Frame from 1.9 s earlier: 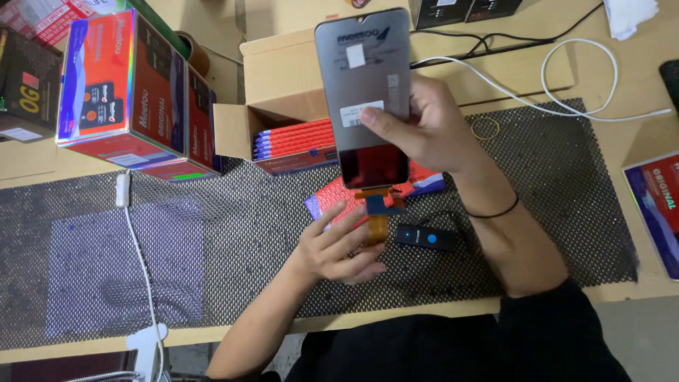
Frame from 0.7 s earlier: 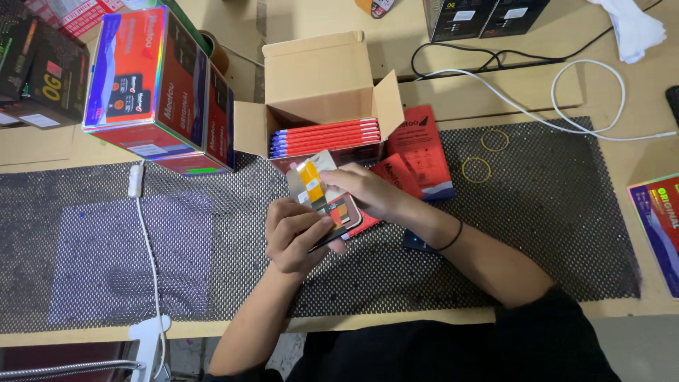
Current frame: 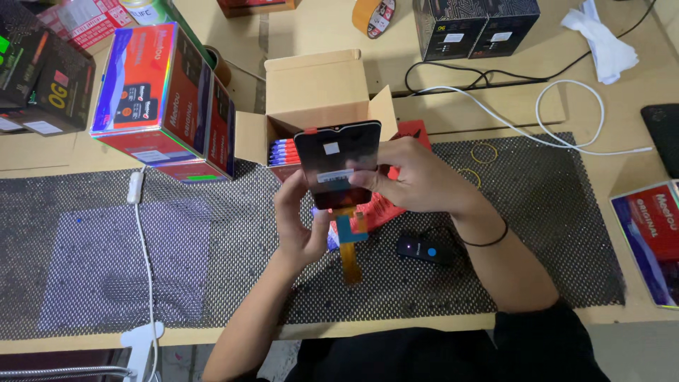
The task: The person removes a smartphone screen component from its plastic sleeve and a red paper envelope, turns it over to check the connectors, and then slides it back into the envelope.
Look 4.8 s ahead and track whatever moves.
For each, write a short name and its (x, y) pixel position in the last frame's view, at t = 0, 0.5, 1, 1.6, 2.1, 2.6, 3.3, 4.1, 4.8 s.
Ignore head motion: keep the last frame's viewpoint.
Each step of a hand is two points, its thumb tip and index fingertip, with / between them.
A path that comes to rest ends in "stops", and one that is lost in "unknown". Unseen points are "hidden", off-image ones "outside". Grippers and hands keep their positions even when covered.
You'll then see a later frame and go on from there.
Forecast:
phone screen with orange flex cable: (339, 166) (369, 169) stops
black handheld barcode scanner: (424, 249) (424, 249) (434, 247) (428, 240) (430, 236) (478, 284) (460, 270) (528, 254) (454, 241)
left hand: (319, 213)/(299, 176) (370, 211)/(360, 188) (371, 204)/(359, 180) stops
right hand: (355, 174)/(349, 178) (392, 181)/(407, 162) (443, 282)/(443, 242) (423, 252)/(422, 231) (424, 255)/(424, 234) (521, 317)/(498, 286) (453, 299)/(468, 274) (487, 269)/(525, 243) (444, 245)/(434, 228)

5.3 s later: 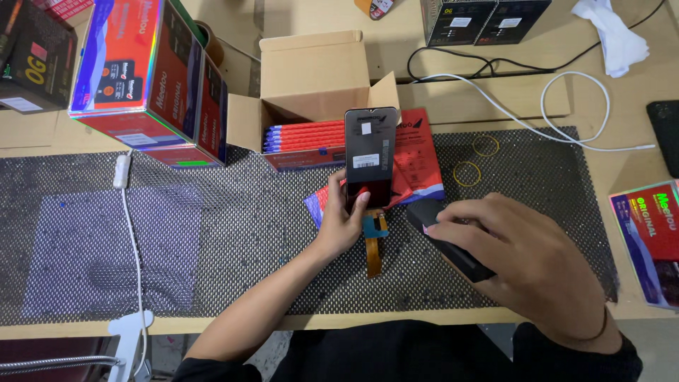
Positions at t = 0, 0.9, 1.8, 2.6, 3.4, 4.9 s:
phone screen with orange flex cable: (369, 158) (356, 157) (421, 173) (476, 144) (435, 164) hidden
red Meetoo padded envelope: (359, 194) (359, 194) (359, 194) (372, 204) (365, 198) (334, 123)
black handheld barcode scanner: (450, 241) (414, 246) (419, 241) stops
left hand: (366, 193)/(358, 173) (355, 193)/(345, 169) (370, 211)/(383, 180) (393, 238)/(381, 173) (399, 227)/(369, 165) (328, 111)/(327, 106)
right hand: (444, 241)/(430, 227) (414, 258)/(398, 235) (411, 184)/(410, 181) (461, 155)/(527, 130) (427, 182)/(485, 151) (443, 181)/(452, 158)

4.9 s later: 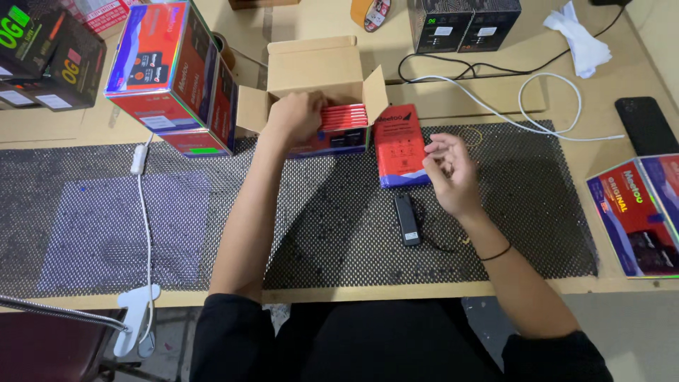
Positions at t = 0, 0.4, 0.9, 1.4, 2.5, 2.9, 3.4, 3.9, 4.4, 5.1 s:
red Meetoo padded envelope: (402, 146) (399, 145) (444, 103) (381, 163) (384, 180) (369, 175) (348, 186) stops
phone screen with orange flex cable: hidden hidden hidden hidden (428, 166) (474, 151) (381, 185) (367, 174) (342, 208) (348, 186)
clear printed protective film: hidden hidden hidden hidden hidden (474, 151) (381, 185) (367, 174) (342, 208) (348, 189)
left hand: (325, 101)/(325, 98) (357, 167)/(357, 161) (356, 179)/(357, 169) (363, 177)/(359, 143) (365, 211)/(375, 159) (382, 212)/(374, 157) (380, 199)/(382, 181) (370, 184)/(363, 166) (341, 162)/(336, 146) (332, 161)/(337, 162)
right hand: (426, 158)/(433, 137) (418, 152)/(429, 137) (458, 132)/(466, 120) (387, 195)/(390, 168) (417, 180)/(420, 186) (523, 128)/(515, 124) (395, 187)/(401, 158) (364, 219)/(360, 213) (353, 255)/(353, 255) (362, 229)/(361, 226)

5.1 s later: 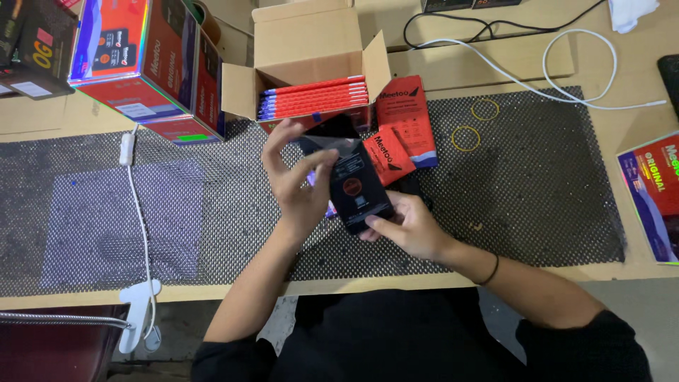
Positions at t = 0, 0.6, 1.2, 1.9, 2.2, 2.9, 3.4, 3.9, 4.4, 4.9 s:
phone screen with orange flex cable: (347, 177) (402, 124) (390, 122) (388, 128) (396, 122) (376, 136) (389, 126) (395, 124) (379, 135) (341, 184)
clear printed protective film: (347, 180) (346, 188) (391, 226) (441, 217) (432, 225) (383, 234) (382, 187) (383, 157) (379, 132) (341, 184)
left hand: (327, 152)/(333, 153) (323, 216)/(309, 220) (403, 285)/(403, 287) (517, 263)/(534, 241) (456, 262)/(487, 267) (408, 283)/(403, 285) (397, 218)/(399, 229) (380, 195)/(389, 196) (369, 184)/(382, 172) (306, 145)/(318, 125)
right hand: (365, 222)/(364, 219) (397, 176)/(399, 173) (390, 184)/(386, 168) (409, 166)/(383, 175) (406, 175)/(389, 168) (381, 195)/(373, 177) (393, 188)/(387, 176) (400, 180)/(389, 163) (390, 188)/(380, 167) (365, 223)/(354, 218)

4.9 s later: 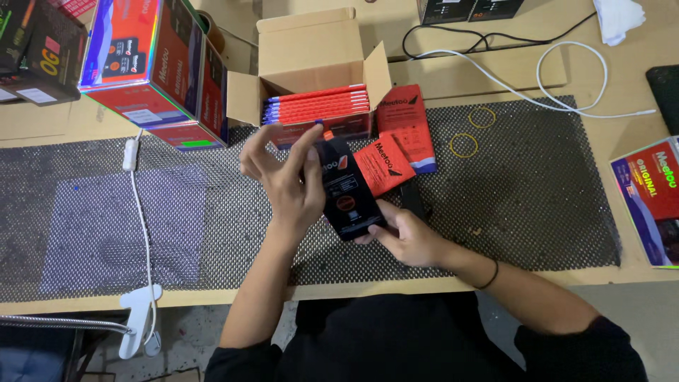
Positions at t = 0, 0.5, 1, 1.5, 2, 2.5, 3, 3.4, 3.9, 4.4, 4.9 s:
phone screen with orange flex cable: (345, 189) (387, 139) (373, 144) (386, 146) (389, 143) (420, 141) (410, 131) (411, 126) stops
clear printed protective film: (345, 189) (387, 139) hidden hidden hidden hidden hidden hidden hidden hidden hidden
left hand: (311, 151)/(323, 131) (376, 184)/(353, 137) (380, 201)/(373, 154) (366, 183)/(384, 155) (362, 173)/(374, 146) (378, 184)/(392, 165) (398, 201)/(400, 171) (401, 200)/(398, 182) (387, 197)/(401, 211) (399, 201)/(398, 206) (418, 208)/(412, 205)
right hand: (367, 227)/(357, 223) (395, 196)/(389, 178) (376, 212)/(385, 181) (378, 211)/(386, 179) (414, 179)/(402, 169) (431, 172)/(423, 172) (429, 161)/(419, 151) (414, 176)/(415, 146) (417, 175)/(418, 146) (407, 178)/(411, 151) (415, 174)/(416, 146)

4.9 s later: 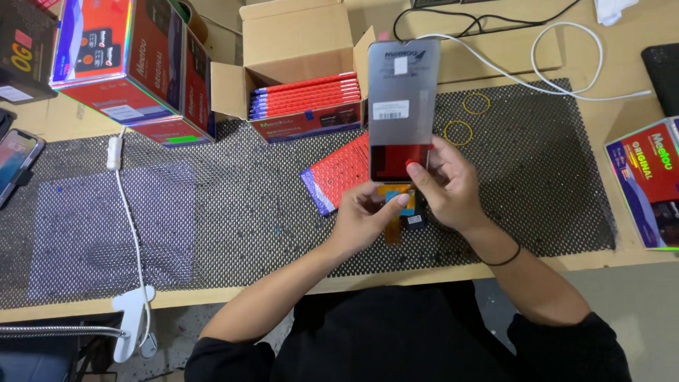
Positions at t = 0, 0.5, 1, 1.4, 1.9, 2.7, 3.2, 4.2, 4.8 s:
phone screen with orange flex cable: (402, 111) (480, 69) (492, 69) (486, 73) (493, 73) (391, 123) (343, 108) (308, 105) (336, 106)
left hand: (412, 198)/(406, 195) (424, 225)/(421, 186) (413, 240)/(420, 229) (408, 241)/(414, 233) (408, 239)/(410, 232) (394, 191)/(387, 151) (359, 168)/(355, 144) (339, 160)/(329, 140) (346, 158)/(343, 138)
right hand: (408, 164)/(409, 135) (473, 124)/(480, 98) (481, 120)/(492, 94) (477, 124)/(487, 96) (476, 124)/(492, 94) (403, 181)/(405, 146) (393, 199)/(389, 189) (375, 227)/(378, 218) (383, 226)/(377, 212)

